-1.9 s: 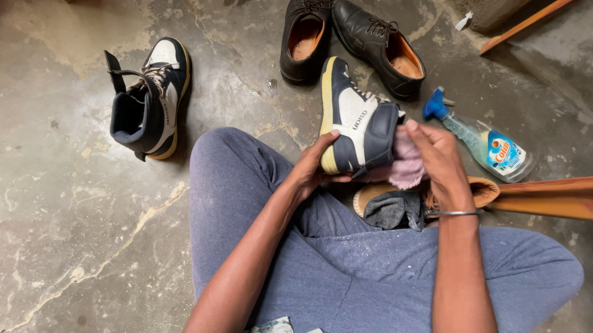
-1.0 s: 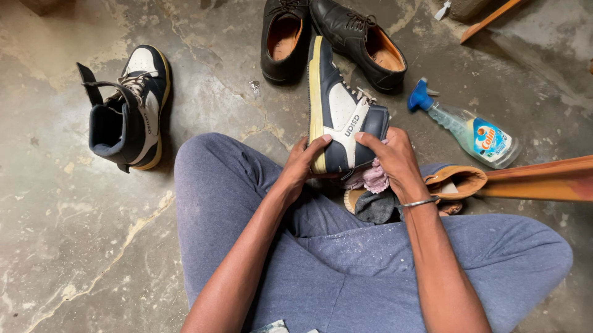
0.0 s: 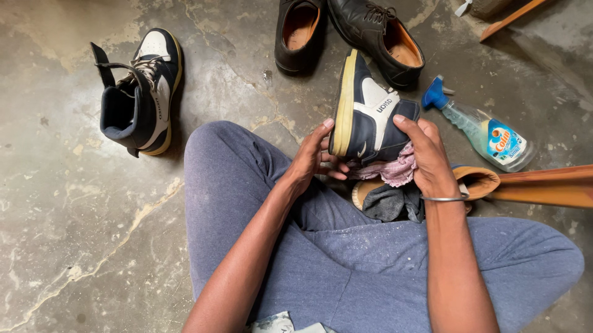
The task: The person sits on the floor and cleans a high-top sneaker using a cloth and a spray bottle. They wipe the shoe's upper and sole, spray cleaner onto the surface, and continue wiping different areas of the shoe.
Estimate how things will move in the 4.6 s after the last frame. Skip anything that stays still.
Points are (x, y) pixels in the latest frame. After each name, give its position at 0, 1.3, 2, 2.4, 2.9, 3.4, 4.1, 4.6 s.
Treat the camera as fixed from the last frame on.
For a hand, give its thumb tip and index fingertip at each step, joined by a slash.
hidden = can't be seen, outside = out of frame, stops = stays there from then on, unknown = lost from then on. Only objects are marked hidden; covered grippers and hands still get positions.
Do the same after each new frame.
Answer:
navy and white high-top sneaker: (371, 111) (383, 119) (385, 119) (368, 127) (330, 109) (325, 105) (320, 106) (326, 99)
pink cloth: (394, 169) (410, 168) (421, 160) (415, 170) (360, 150) (358, 166) (366, 185) (366, 185)
spray bottle with blue nozzle: (482, 130) (482, 130) (482, 130) (482, 130) (482, 130) (482, 130) (482, 130) (408, 183)
left hand: (328, 121)/(341, 130) (330, 128)/(349, 147) (341, 146)/(358, 159) (317, 121)/(342, 137) (305, 120)/(319, 116) (297, 121)/(313, 123) (296, 116)/(302, 111) (308, 115)/(311, 110)
right hand: (399, 119)/(386, 120) (410, 115)/(410, 119) (408, 119)/(408, 127) (417, 127)/(404, 127) (349, 157)/(349, 143) (328, 188)/(325, 178) (446, 114)/(471, 75) (361, 160)/(353, 137)

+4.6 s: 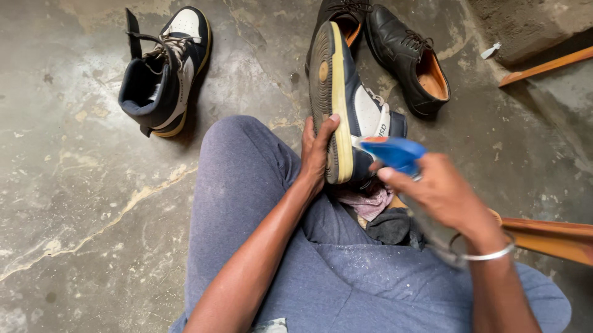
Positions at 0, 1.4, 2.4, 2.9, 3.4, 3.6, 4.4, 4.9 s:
pink cloth: (368, 201) (368, 201) (368, 201) (355, 155) (348, 163) (349, 142) (346, 151) (337, 172)
spray bottle with blue nozzle: (422, 203) (401, 199) (460, 170) stops
left hand: (333, 119)/(333, 114) (329, 115)/(331, 114) (322, 113)/(328, 116) (330, 118)/(333, 115) (324, 115)/(327, 117) (336, 118)/(335, 120) (334, 121)/(334, 122) (323, 114)/(325, 114)
right hand: (384, 173)/(376, 149) (372, 185)/(366, 156) (411, 161)/(419, 151) (347, 178)/(355, 155) (339, 182)/(342, 167) (341, 159)/(346, 151) (336, 172)/(340, 159) (332, 178)/(334, 167)

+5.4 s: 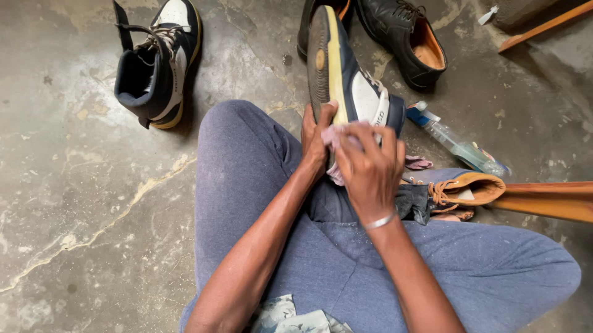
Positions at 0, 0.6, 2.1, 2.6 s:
pink cloth: (339, 143) (340, 160) (337, 170) (338, 146)
right hand: (335, 153)/(338, 142) (337, 162)/(339, 149) (335, 158)/(344, 156) (338, 133)/(347, 135)

